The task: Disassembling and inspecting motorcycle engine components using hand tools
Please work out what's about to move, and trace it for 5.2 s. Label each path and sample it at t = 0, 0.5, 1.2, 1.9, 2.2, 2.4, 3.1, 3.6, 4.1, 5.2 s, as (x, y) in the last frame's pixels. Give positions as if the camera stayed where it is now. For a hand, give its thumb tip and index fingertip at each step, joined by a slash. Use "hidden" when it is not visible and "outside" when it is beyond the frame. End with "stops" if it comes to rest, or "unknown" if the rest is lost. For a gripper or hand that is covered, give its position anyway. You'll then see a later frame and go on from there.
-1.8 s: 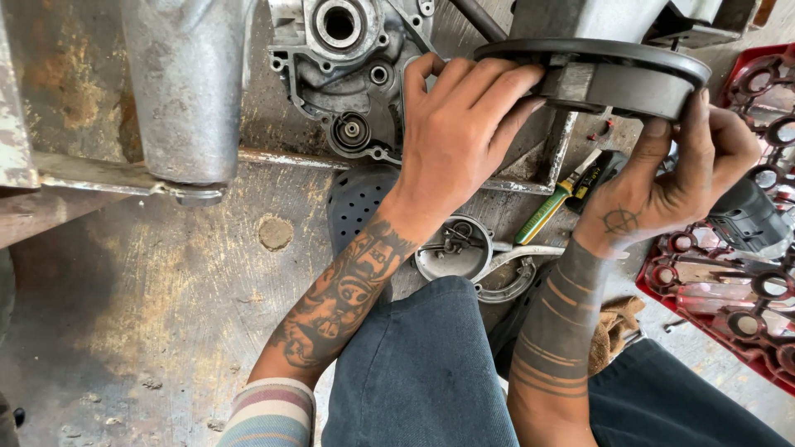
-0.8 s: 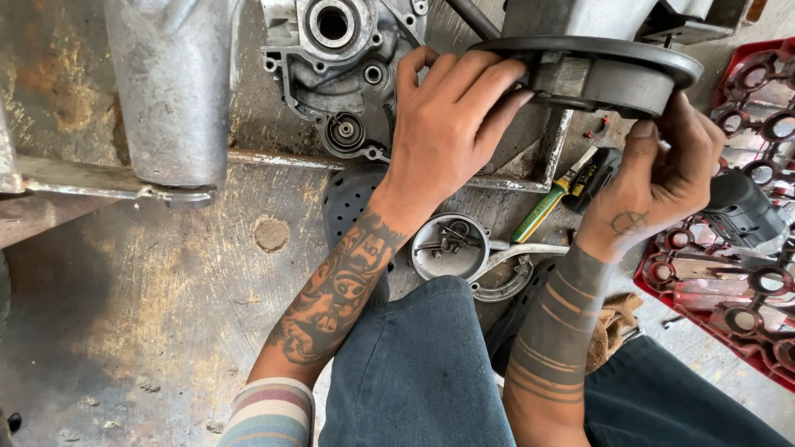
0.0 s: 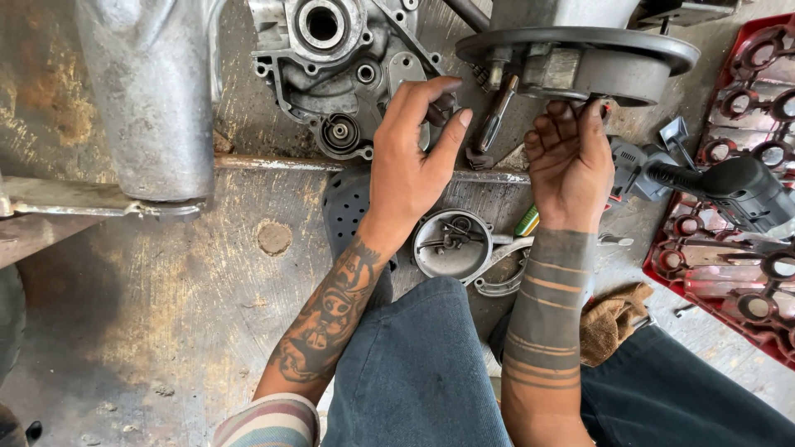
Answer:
curved silver brake shoe: (504, 287) (504, 287) (504, 287) (504, 287) (504, 287) (504, 287) (504, 287) (589, 278) (545, 281) (608, 291)
small dark metal spring: (441, 109) (390, 101) hidden hidden hidden hidden (467, 199) (459, 195) (446, 188) (456, 208)
left hand: (464, 120)/(458, 86) (417, 100)/(407, 74) (314, 118)/(296, 99) (449, 195)/(455, 169) (469, 204)/(477, 181) (472, 209)/(479, 188) (482, 203)/(486, 184) (475, 201)/(480, 182) (463, 198)/(466, 176) (473, 226)/(472, 194)
right hand: (601, 109)/(573, 106) (597, 109)/(573, 116) (496, 149)/(485, 138) (591, 165)/(590, 156) (620, 184)/(631, 168) (625, 185)/(632, 170) (520, 258)/(535, 252) (521, 255)/(534, 252) (534, 258)/(543, 250) (580, 282)/(579, 275)

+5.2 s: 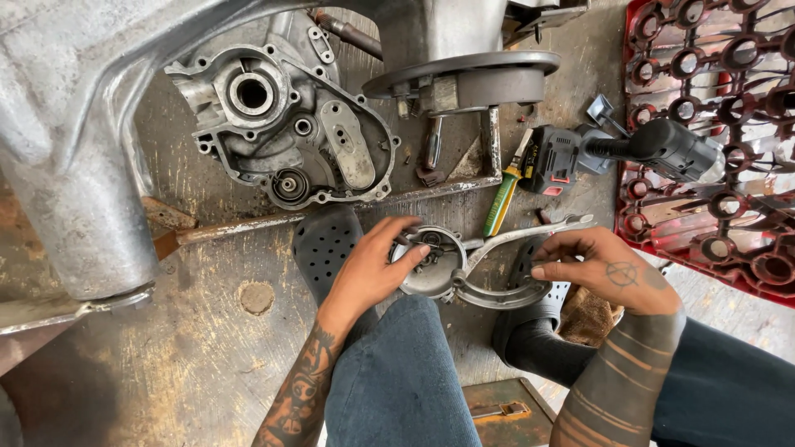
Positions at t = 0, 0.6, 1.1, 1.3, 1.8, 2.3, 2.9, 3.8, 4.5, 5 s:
curved brake shoe with dark lining: (494, 88) (494, 88) (494, 88) (494, 88) (493, 92) (493, 93) (506, 95) (509, 103) (536, 213) (535, 286)
small dark metal spring: (405, 237) (404, 234) (409, 230) (376, 206) hidden hidden hidden hidden hidden hidden
left hand: (422, 251)/(418, 219) (421, 243)/(417, 218) (427, 238)/(426, 217) (399, 200)/(400, 181) (430, 147)/(412, 103) (435, 136)/(411, 93) (447, 134)/(419, 97) (437, 131)/(431, 105) (500, 236)/(497, 200) (319, 262)/(314, 234)
right hand: (537, 277)/(537, 270) (516, 270)/(522, 272) (512, 266)/(516, 270) (511, 258)/(516, 255) (525, 123)/(559, 72) (530, 101)/(548, 81) (556, 94)/(576, 76) (553, 108)/(564, 88) (538, 232)/(546, 187) (532, 277)/(532, 281)

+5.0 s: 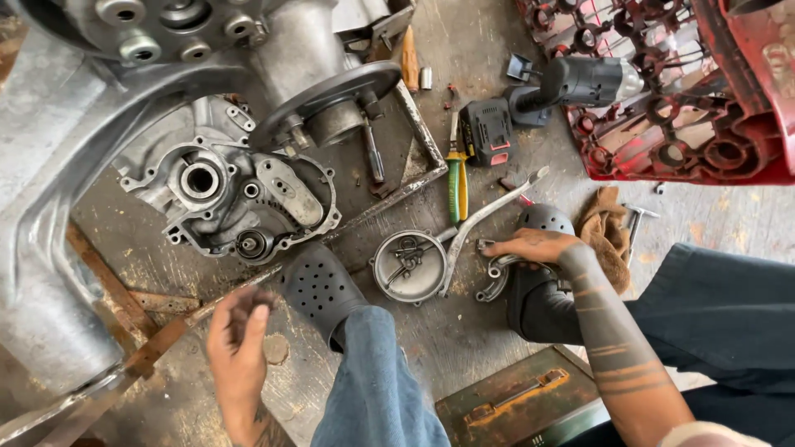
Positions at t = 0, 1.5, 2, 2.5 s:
right hand: (497, 249)/(509, 252) (404, 269)/(414, 263) (313, 315)/(310, 306) outside

